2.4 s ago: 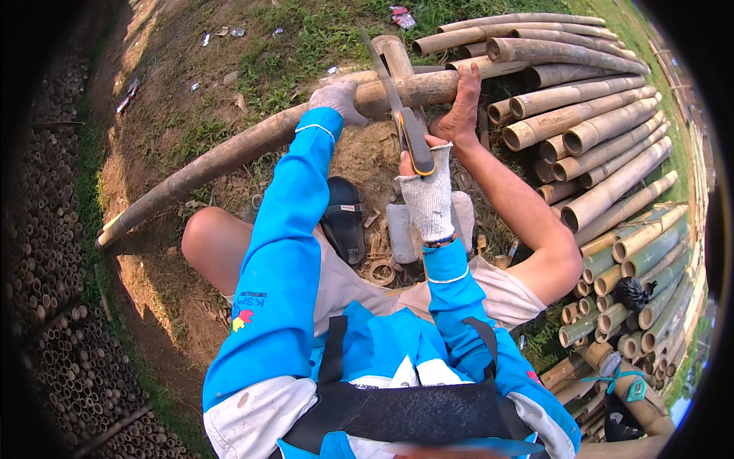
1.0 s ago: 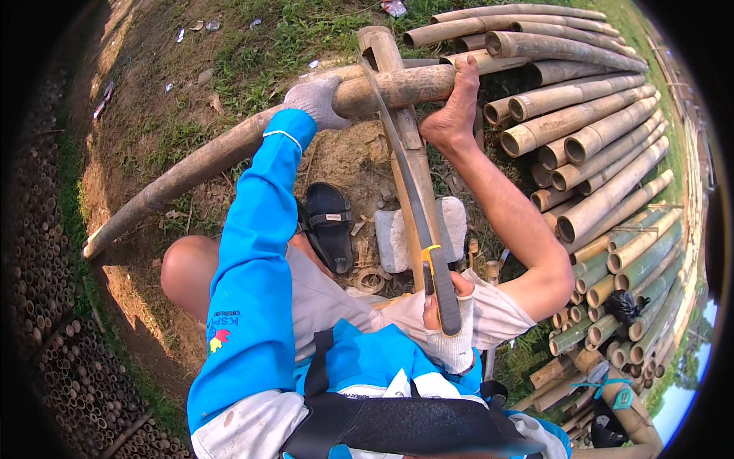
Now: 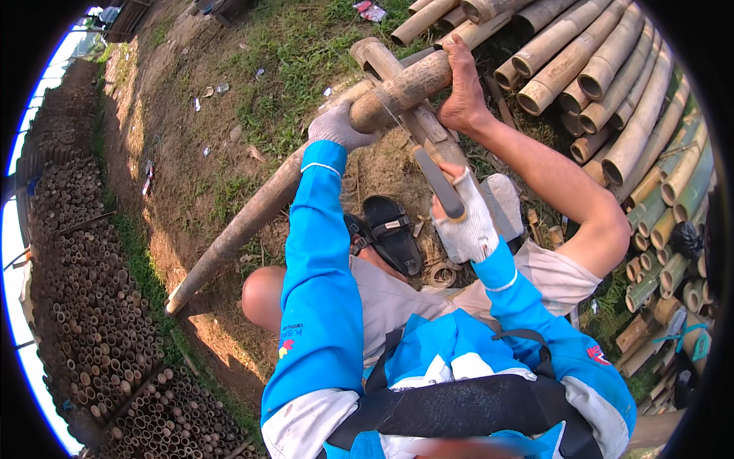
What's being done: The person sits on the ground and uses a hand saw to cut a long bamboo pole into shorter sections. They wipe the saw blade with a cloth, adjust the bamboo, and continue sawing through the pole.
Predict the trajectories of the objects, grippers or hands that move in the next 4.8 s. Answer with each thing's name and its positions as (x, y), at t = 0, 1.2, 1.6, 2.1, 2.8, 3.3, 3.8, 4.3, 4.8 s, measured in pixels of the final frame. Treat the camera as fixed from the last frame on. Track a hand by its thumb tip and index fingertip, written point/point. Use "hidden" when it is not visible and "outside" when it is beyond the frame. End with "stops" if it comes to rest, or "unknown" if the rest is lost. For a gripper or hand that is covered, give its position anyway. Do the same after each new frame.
hand saw with yellow and black handle: (417, 151) (411, 140) (380, 94) (428, 155) (382, 98) (441, 181) (469, 246) (430, 177) (400, 125)
right hand: (436, 211)/(442, 175) (435, 196)/(437, 162) (401, 142)/(404, 106) (446, 208)/(450, 174) (398, 145)/(401, 113) (457, 233)/(463, 200) (490, 300)/(497, 272) (453, 232)/(456, 196) (419, 179)/(422, 144)

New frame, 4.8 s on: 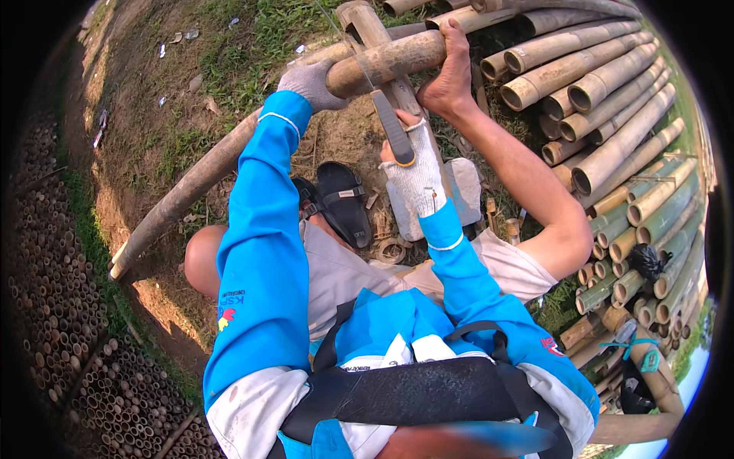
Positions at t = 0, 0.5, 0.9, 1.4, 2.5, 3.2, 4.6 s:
hand saw with yellow and black handle: (375, 92) (366, 68) (426, 199) (381, 92) (424, 172) (426, 190) (380, 100)
right hand: (385, 150)/(395, 115) (386, 119)/(392, 85) (438, 255)/(450, 222) (399, 143)/(404, 113) (448, 236)/(452, 200) (443, 250)/(455, 214) (397, 149)/(398, 119)

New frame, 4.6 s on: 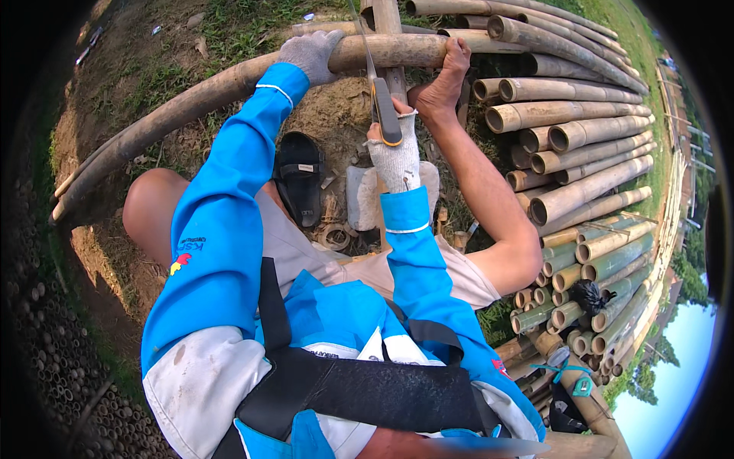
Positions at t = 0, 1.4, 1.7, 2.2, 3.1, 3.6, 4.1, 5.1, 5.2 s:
hand saw with yellow and black handle: (375, 83) (374, 98) (386, 152) (382, 114) (374, 71) (383, 128) (373, 80) (392, 159) (384, 113)
right hand: (375, 133)/(386, 105) (384, 182)/(399, 157) (387, 206)/(401, 181) (385, 169)/(398, 144) (377, 116)/(388, 93) (383, 171)/(399, 144) (373, 116)/(383, 90) (393, 206)/(409, 177) (383, 167)/(399, 135)

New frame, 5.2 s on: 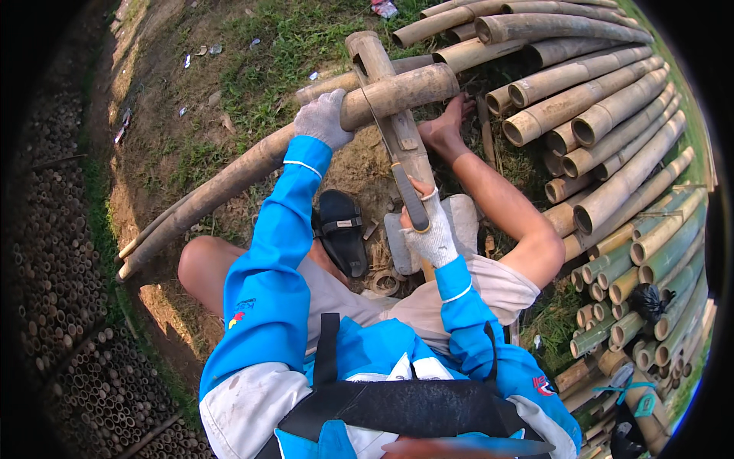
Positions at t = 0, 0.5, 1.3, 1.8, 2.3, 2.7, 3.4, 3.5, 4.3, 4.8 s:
hand saw with yellow and black handle: (395, 161) (408, 193) (426, 214) (440, 221) (430, 216) (426, 218) (430, 208) (429, 207) (417, 209) (405, 229)
long bamboo pole: (252, 165) (252, 164) (251, 171) (266, 180) (271, 178) (277, 181) (248, 198) (243, 199) (241, 199) (222, 214)
left hand: (350, 130)/(342, 93) (349, 125)/(340, 90) (361, 126)/(353, 92) (376, 139)/(368, 102) (362, 147)/(354, 112) (359, 156)/(353, 119) (367, 169)/(357, 117) (368, 166)/(358, 117) (363, 165)/(353, 117) (360, 162)/(347, 119)
right hand: (407, 213)/(414, 179) (421, 252)/(429, 219) (435, 271)/(445, 241) (450, 272)/(460, 245) (441, 269)/(448, 241) (437, 273)/(443, 242) (443, 260)/(453, 232) (443, 259)/(454, 233) (429, 260)/(436, 235) (412, 286)/(421, 257)

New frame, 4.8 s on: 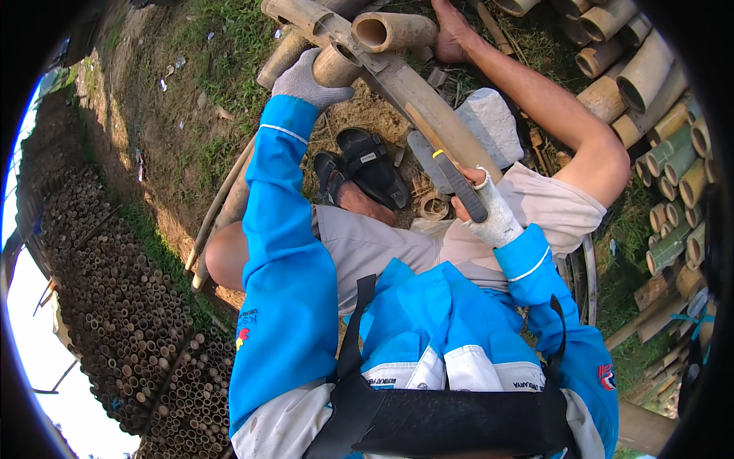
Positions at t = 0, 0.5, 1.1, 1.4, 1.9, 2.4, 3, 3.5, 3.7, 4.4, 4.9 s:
hand saw with yellow and black handle: (428, 145) (434, 145) (442, 150) (443, 146) (435, 144) (445, 158) (434, 151) (451, 163) (454, 154) (391, 83) (416, 102)
long bamboo pole: (237, 201) (231, 206) (230, 214) (231, 211) (228, 216) (221, 229) (223, 228) (223, 224) (226, 216) (212, 200) (217, 195)
left hand: (351, 93)/(322, 57) (348, 88)/(326, 51) (345, 85)/(328, 51) (345, 82)/(329, 47) (343, 85)/(328, 49) (338, 83)/(327, 46) (338, 81)/(326, 44) (338, 80)/(324, 43) (341, 81)/(325, 45) (321, 60)/(293, 28) (337, 65)/(307, 30)
right hand: (455, 206)/(455, 172) (459, 195)/(457, 167) (469, 207)/(469, 173) (470, 201)/(468, 164) (464, 204)/(462, 168) (471, 214)/(467, 183) (468, 210)/(463, 179) (475, 222)/(475, 189) (475, 214)/(478, 180) (428, 138)/(422, 102) (442, 154)/(443, 119)

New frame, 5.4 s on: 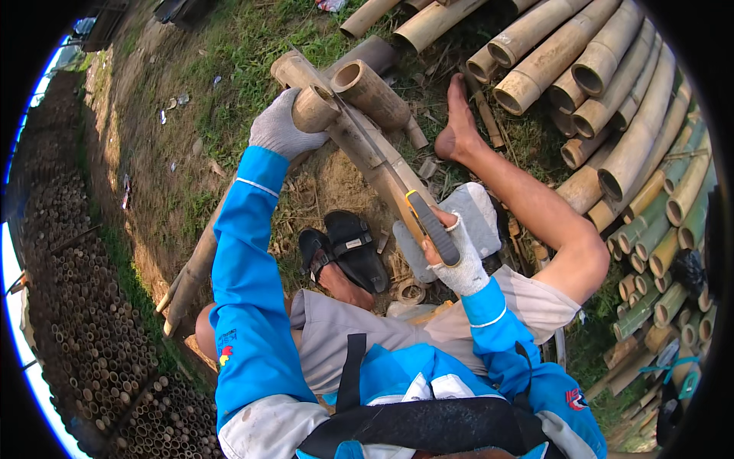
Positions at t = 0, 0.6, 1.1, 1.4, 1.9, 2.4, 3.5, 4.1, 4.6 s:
hand saw with yellow and black handle: (403, 187) (393, 170) (397, 163) (394, 150) (396, 171) (436, 157) (410, 175) (407, 151) (404, 150)
long bamboo pole: (206, 247) (201, 248) (196, 256) (192, 265) (191, 258) (195, 261) (252, 168) (252, 168) (230, 199)
left hand: (327, 134)/(301, 92) (309, 125)/(290, 85) (306, 127)/(288, 89) (305, 126)/(290, 89) (307, 126)/(289, 89) (320, 125)/(292, 85) (196, 238)/(180, 249) (212, 209)/(225, 203) (192, 263)/(205, 244)
right hand: (426, 244)/(427, 210) (421, 226)/(420, 191) (427, 224)/(421, 189) (430, 207)/(421, 173) (421, 226)/(413, 187) (456, 222)/(463, 190) (451, 215)/(452, 203) (414, 210)/(435, 175) (318, 119)/(341, 87)

